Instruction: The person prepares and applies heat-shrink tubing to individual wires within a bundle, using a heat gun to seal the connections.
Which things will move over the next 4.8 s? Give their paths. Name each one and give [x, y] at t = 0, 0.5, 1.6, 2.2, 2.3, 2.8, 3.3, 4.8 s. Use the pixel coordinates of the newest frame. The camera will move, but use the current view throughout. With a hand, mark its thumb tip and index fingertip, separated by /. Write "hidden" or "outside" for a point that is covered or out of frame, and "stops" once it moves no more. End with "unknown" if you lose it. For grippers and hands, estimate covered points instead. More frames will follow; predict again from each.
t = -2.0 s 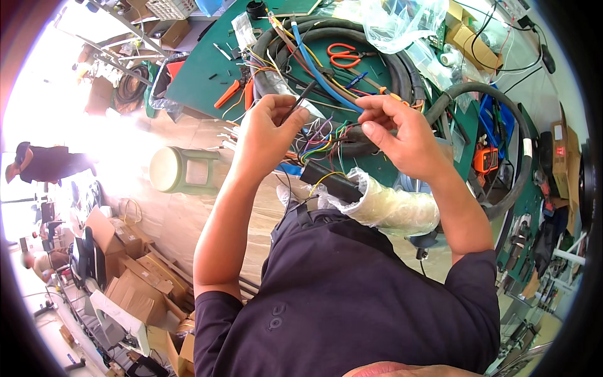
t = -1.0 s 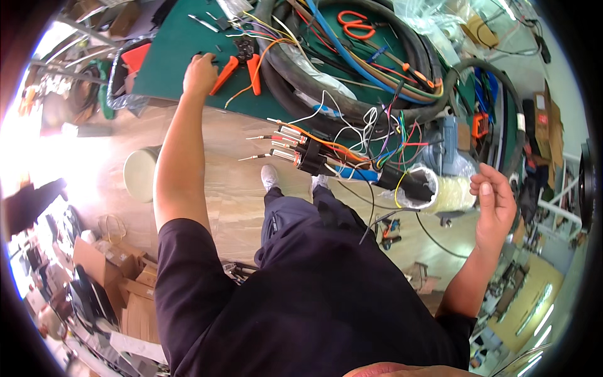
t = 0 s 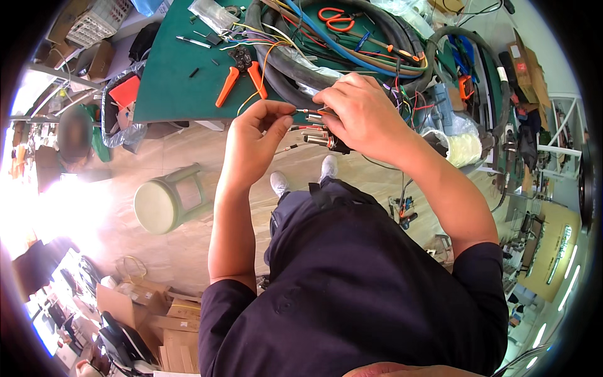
short black tube sleeve: [293, 112] [305, 115] [316, 113] [322, 112] [323, 113] [354, 116] [362, 124] [366, 119]
left hand: [288, 118]/[288, 111] [299, 118]/[300, 111] [310, 116]/[308, 111] [315, 117]/[312, 110] [317, 119]/[314, 110] [349, 124]/[347, 111] [358, 126]/[360, 115] [362, 125]/[360, 117]
right hand: [328, 116]/[323, 101] [329, 116]/[332, 114] [330, 116]/[336, 113] [333, 115]/[340, 111] [332, 116]/[340, 112] [354, 118]/[355, 109] [368, 122]/[364, 110] [367, 123]/[367, 114]

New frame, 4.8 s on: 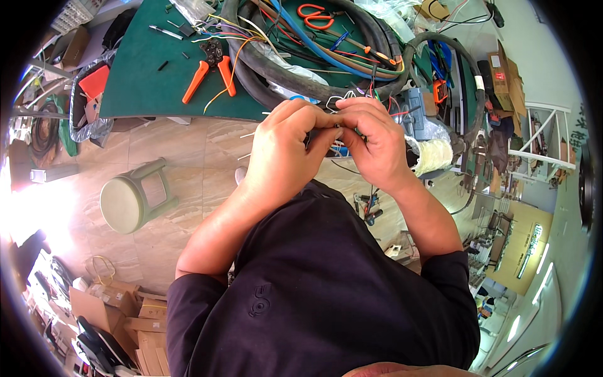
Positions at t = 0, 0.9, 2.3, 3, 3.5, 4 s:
short black tube sleeve: [338, 126] [327, 131] hidden hidden hidden hidden
left hand: [334, 133]/[333, 125] [319, 136]/[318, 128] [330, 136]/[334, 130] [264, 146]/[254, 125] [199, 148]/[201, 142] [206, 149]/[214, 169]
right hand: [339, 130]/[340, 121] [332, 136]/[335, 129] [342, 133]/[339, 123] [411, 156]/[415, 130] [459, 172]/[442, 173] [461, 179]/[453, 173]

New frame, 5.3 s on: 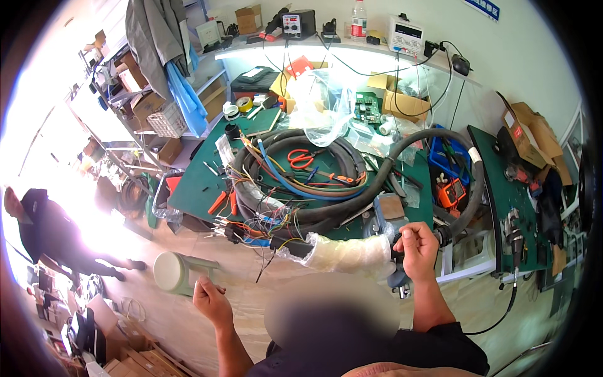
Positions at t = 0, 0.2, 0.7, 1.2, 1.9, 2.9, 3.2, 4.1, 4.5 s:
black heat gun: [276, 23] [276, 23] [276, 23] [276, 23] [276, 23] [275, 20] [284, 19] [246, 43] [213, 69]
left hand: [201, 277]/[215, 289] [192, 266]/[204, 279] [151, 233]/[158, 245] [158, 208]/[165, 210] [190, 186]/[190, 186] [192, 190]/[189, 190] [191, 190]/[188, 190] [193, 191]/[191, 188] [194, 189]/[193, 186]
right hand: [406, 230]/[402, 233] [400, 227]/[397, 230] [355, 234]/[357, 230] [342, 224]/[345, 219] [236, 86]/[240, 80] [273, 28]/[287, 32] [281, 23]/[293, 30] [214, 13]/[218, 21] [204, 63]/[226, 65]

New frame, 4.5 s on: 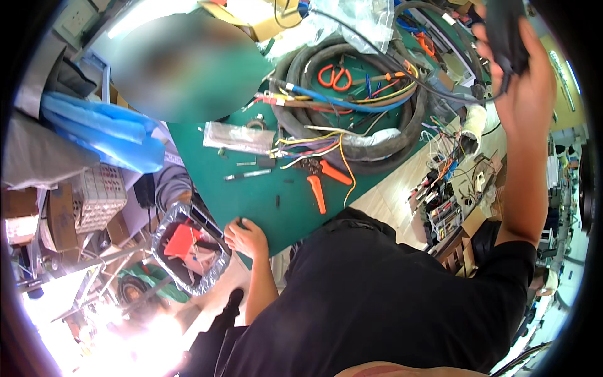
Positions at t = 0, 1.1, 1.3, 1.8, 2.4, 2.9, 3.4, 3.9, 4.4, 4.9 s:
black heat gun: [504, 24] hidden hidden [449, 91] [464, 59] [470, 45] [476, 58] [467, 58] [463, 52] [442, 68]
black heat-shrink tube piece: [278, 201] [278, 201] [278, 201] [278, 201] [278, 201] [278, 201] [264, 203] [394, 122] [413, 103] [429, 86]
left hand: [244, 223]/[237, 222] [422, 120]/[393, 93] [476, 82]/[435, 45] [475, 53]/[462, 56] [479, 68]/[471, 48] [285, 203]/[272, 206] [262, 203]/[255, 206] [396, 119]/[376, 119] [423, 106]/[411, 110] [430, 87]/[420, 93]
right hand: [523, 29]/[491, 11] [450, 54]/[435, 49] [447, 58]/[429, 50] [462, 58]/[456, 48] [469, 47]/[467, 38] [458, 40]/[453, 31] [463, 51]/[460, 42] [451, 47]/[444, 40] [453, 57]/[438, 47] [439, 85]/[423, 80]

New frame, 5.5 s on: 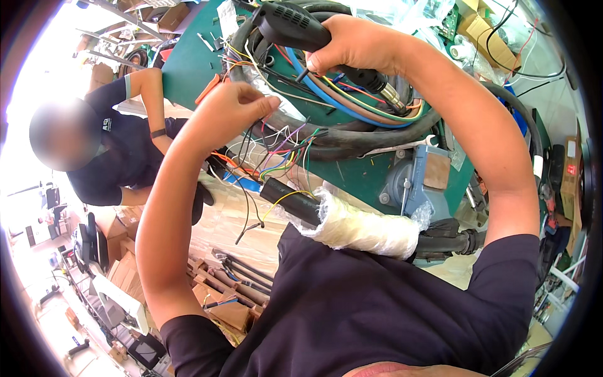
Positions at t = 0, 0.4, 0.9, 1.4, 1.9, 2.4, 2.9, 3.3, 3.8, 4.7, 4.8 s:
black heat gun: [323, 45] [317, 57] [312, 58] [309, 61] [308, 58] outside [326, 32] [322, 37] [325, 40] [333, 52] [333, 54]
black heat-shrink tube piece: [303, 74] [299, 90] [292, 93] [290, 97] [289, 97] [218, 107] [198, 113] [200, 108] [214, 102] [224, 102] [224, 102]
red and black wire pair: [256, 123] [273, 116] [274, 118] [274, 119] [272, 117] [220, 136] [208, 141] [209, 138] [216, 132] [222, 132] [222, 132]
left hand: [277, 101]/[264, 102] [275, 116]/[278, 116] [280, 113]/[282, 113] [281, 110]/[283, 108] [282, 108]/[281, 106] [222, 124]/[225, 120] [204, 129]/[210, 124] [206, 125]/[212, 121] [218, 125]/[217, 117] [224, 122]/[222, 117] [225, 121]/[222, 117]
right hand: [313, 69]/[317, 66] [308, 81]/[315, 80] [299, 86]/[309, 80] [295, 91]/[305, 84] [293, 89]/[304, 83] outside outside/[332, 8] outside/[330, 15] outside/[332, 18] [360, 13]/[339, 30] [360, 15]/[341, 31]

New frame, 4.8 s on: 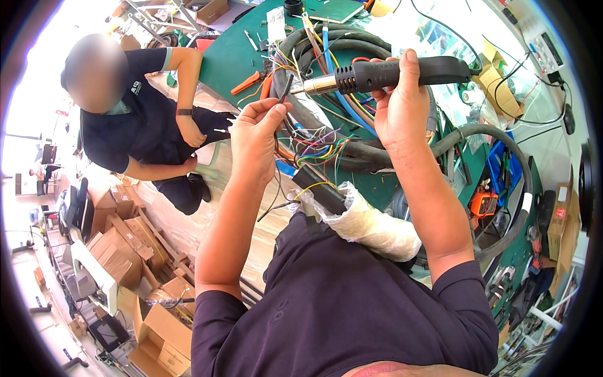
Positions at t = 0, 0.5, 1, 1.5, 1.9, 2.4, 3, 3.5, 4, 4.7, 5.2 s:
black heat gun: [384, 74] [386, 79] [393, 79] [392, 81] stops
right hand: [412, 52]/[392, 60] [414, 58]/[394, 65] [417, 59]/[399, 62] [414, 62]/[398, 65] [411, 62]/[393, 68] [409, 63]/[392, 69] [416, 61]/[394, 65] [416, 62]/[396, 65] [417, 66]/[395, 69] stops

